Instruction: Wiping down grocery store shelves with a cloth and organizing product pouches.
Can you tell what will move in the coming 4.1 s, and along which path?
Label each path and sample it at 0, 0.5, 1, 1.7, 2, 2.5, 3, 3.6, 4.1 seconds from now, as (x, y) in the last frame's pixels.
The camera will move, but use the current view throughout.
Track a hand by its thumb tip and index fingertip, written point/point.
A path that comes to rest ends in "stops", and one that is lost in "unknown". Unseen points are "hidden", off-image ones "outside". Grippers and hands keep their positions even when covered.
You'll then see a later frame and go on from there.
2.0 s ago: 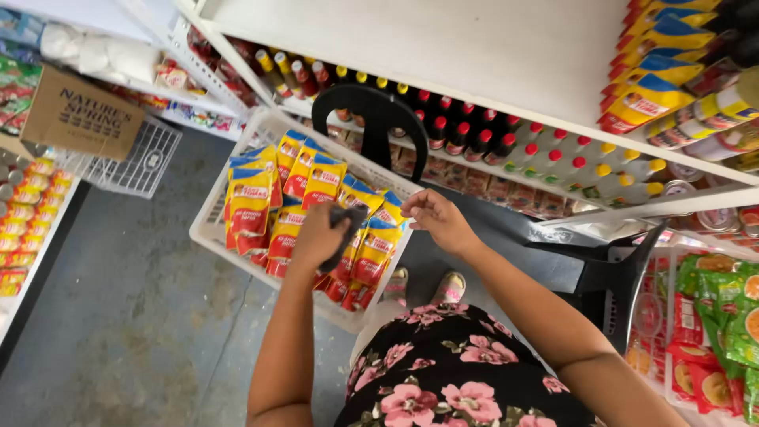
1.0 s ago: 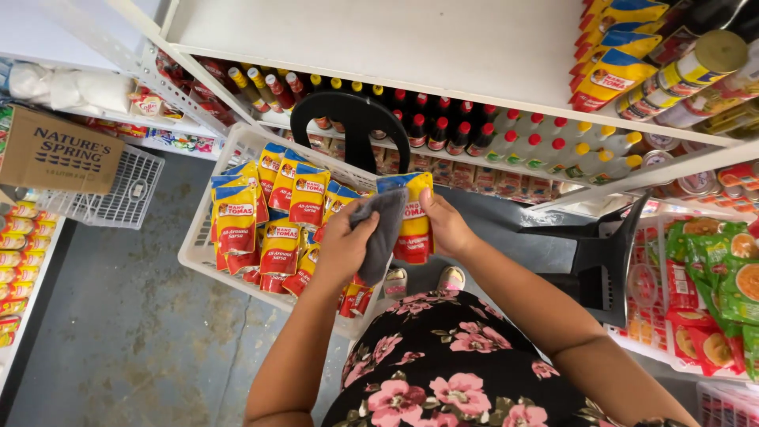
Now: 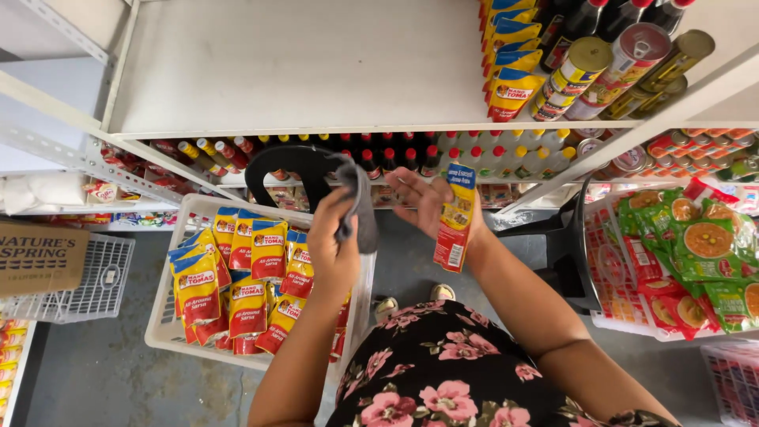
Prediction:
dark gray cloth: (358, 206) (409, 239) (412, 203) (446, 99) (442, 27) (386, 32) (394, 27) stops
yellow and red Mang Tomas sauce pouch: (455, 218) (448, 200) (437, 190) (477, 84) (472, 23) outside outside outside outside
left hand: (360, 220)/(363, 203) (402, 254)/(414, 236) (420, 186)/(418, 166) (454, 74)/(453, 65) (449, 3)/(449, 3) (394, 13)/(391, 1) (382, 39)/(388, 28) stops
right hand: (454, 163)/(423, 180) (478, 150)/(448, 153) (452, 154)/(434, 173) (443, 108)/(464, 88) (450, 53)/(481, 19) outside outside outside outside

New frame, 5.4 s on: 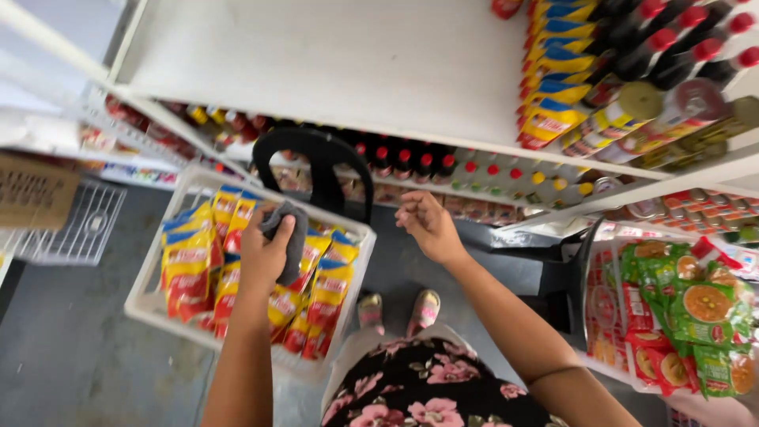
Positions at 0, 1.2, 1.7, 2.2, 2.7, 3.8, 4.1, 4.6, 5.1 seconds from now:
dark gray cloth: (287, 240) (300, 299) (343, 323) (388, 253) (391, 234) (441, 229) (455, 186) (455, 84) (414, 77)
yellow and red Mang Tomas sauce pouch: (308, 256) (304, 268) (367, 274) (401, 271) (466, 279) (468, 240) (490, 194) (508, 99) outside
left hand: (294, 215)/(289, 207) (302, 285)/(285, 278) (350, 305)/(345, 293) (392, 275)/(407, 251) (385, 259)/(389, 245) (433, 222)/(451, 211) (452, 172)/(468, 160) (450, 80)/(459, 59) (394, 93)/(412, 74)
right hand: (404, 213)/(405, 198) (353, 282)/(351, 273) (389, 249)/(352, 250) (444, 236)/(395, 226) (480, 217)/(458, 246) (498, 207)/(473, 207) (461, 209)/(506, 182) (481, 113)/(509, 110) outside

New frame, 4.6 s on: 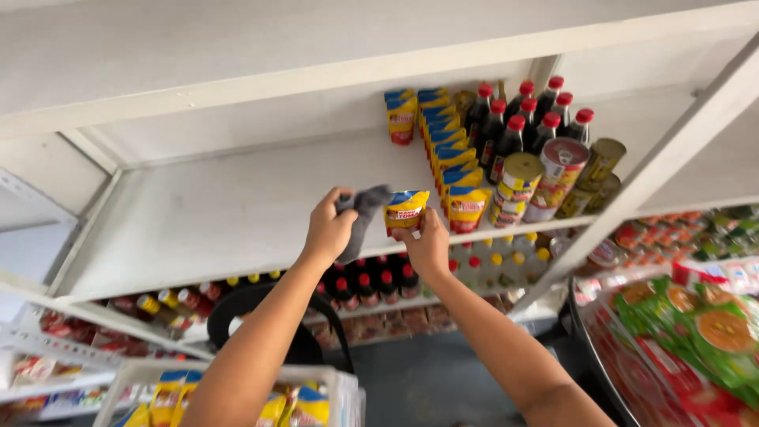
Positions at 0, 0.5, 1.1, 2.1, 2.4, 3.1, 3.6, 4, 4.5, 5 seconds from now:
dark gray cloth: (362, 215) (335, 218) (336, 218) (338, 215) (339, 216) (261, 277) outside outside outside outside
yellow and red Mang Tomas sauce pouch: (406, 212) (386, 130) (395, 109) (398, 101) (398, 104) (396, 112) stops
yellow and red Mang Tomas sauce pouch: (227, 425) (227, 425) (227, 425) (227, 425) (227, 425) (227, 425) (227, 425) outside outside (326, 417)
left hand: (356, 213)/(358, 196) (322, 236)/(333, 217) (319, 238)/(335, 218) (318, 237)/(337, 218) (320, 236)/(337, 217) (255, 278)/(247, 265) outside outside outside outside
right hand: (395, 228)/(417, 219) (378, 143)/(398, 128) (389, 121)/(412, 105) (396, 116)/(414, 106) (395, 118)/(419, 106) (356, 213)/(359, 207) outside/(320, 426) outside (330, 422)/(327, 417) (338, 371)/(308, 379)

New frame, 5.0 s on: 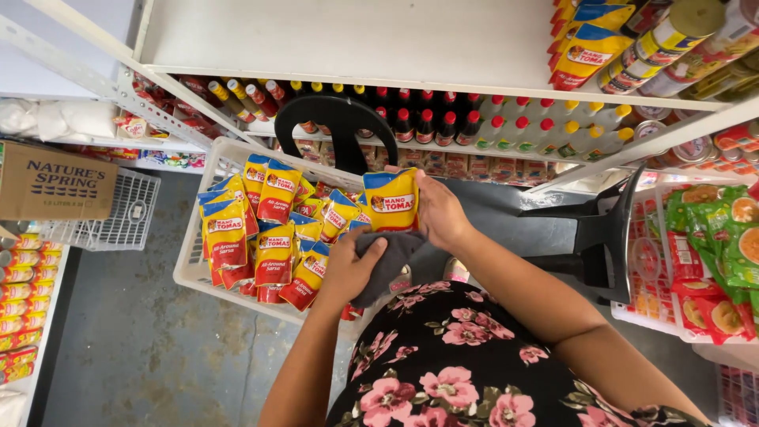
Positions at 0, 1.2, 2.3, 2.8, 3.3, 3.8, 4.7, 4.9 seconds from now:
dark gray cloth: (385, 261) (412, 188) (450, 156) (470, 125) (487, 58) outside outside outside
yellow and red Mang Tomas sauce pouch: (393, 206) (500, 194) (477, 154) (493, 115) (505, 67) outside outside outside
left hand: (382, 242)/(376, 235) (405, 199)/(415, 183) (468, 122)/(468, 118) (486, 90)/(487, 86) (508, 26)/(512, 18) outside outside outside
right hand: (420, 171)/(390, 173) (509, 153)/(495, 157) (525, 116)/(502, 130) (485, 147)/(524, 102) (515, 75)/(530, 63) (498, 29)/outside (479, 18)/(505, 10) (479, 18)/(506, 9)

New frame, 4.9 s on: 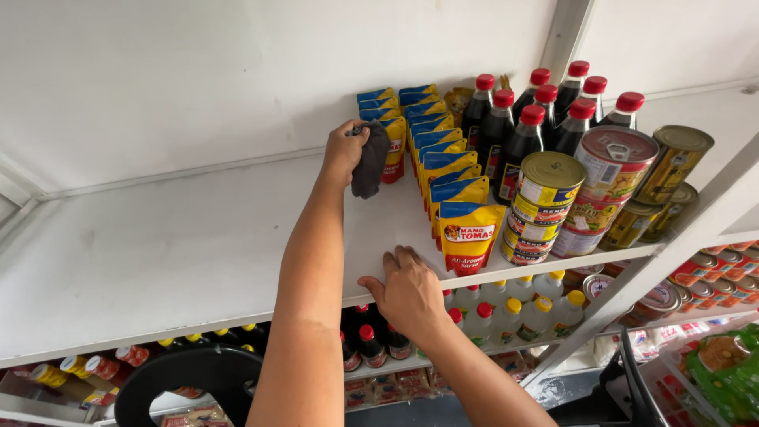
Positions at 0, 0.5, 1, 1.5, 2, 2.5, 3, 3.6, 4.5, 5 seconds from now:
dark gray cloth: (369, 159) (370, 159) (370, 160) (373, 161) (340, 182) outside outside outside outside outside
yellow and red Mang Tomas sauce pouch: (390, 149) (389, 149) (389, 150) (391, 149) (360, 214) stops
left hand: (369, 127)/(368, 124) (367, 127)/(369, 127) (366, 129)/(368, 127) (368, 129)/(371, 127) (335, 138)/(331, 148) outside outside outside outside outside
right hand: (361, 277)/(390, 259) (360, 281)/(389, 262) (363, 280)/(391, 260) (363, 281)/(390, 258) (375, 284)/(397, 261) (341, 362)/(344, 338) outside outside outside outside

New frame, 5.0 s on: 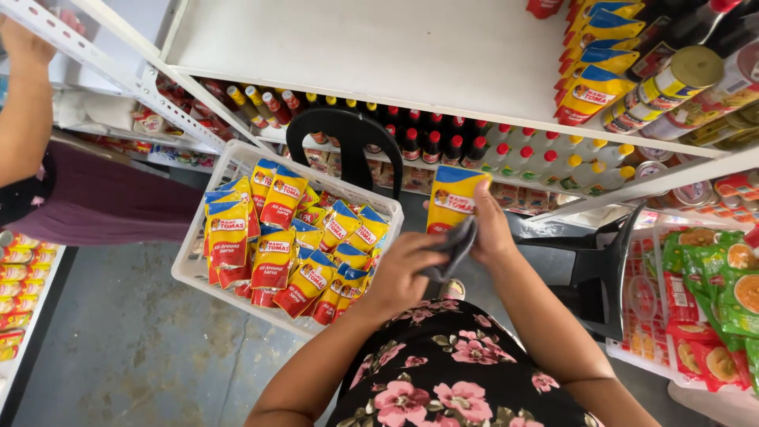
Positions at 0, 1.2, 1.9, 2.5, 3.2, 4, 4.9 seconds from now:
dark gray cloth: (454, 248) (479, 182) (436, 182) (449, 166) (504, 57) (474, 15) (477, 8)
yellow and red Mang Tomas sauce pouch: (453, 205) (479, 212) (478, 210) (482, 188) (538, 81) outside outside
left hand: (424, 271)/(442, 259) (466, 212)/(475, 182) (441, 201)/(436, 180) (467, 162)/(468, 148) (525, 53)/(519, 51) (468, 37)/(469, 15) (476, 26)/(472, 10)
right hand: (488, 181)/(448, 179) (506, 179)/(480, 181) (514, 170)/(494, 180) (513, 172)/(492, 166) (506, 104)/(533, 90) outside outside

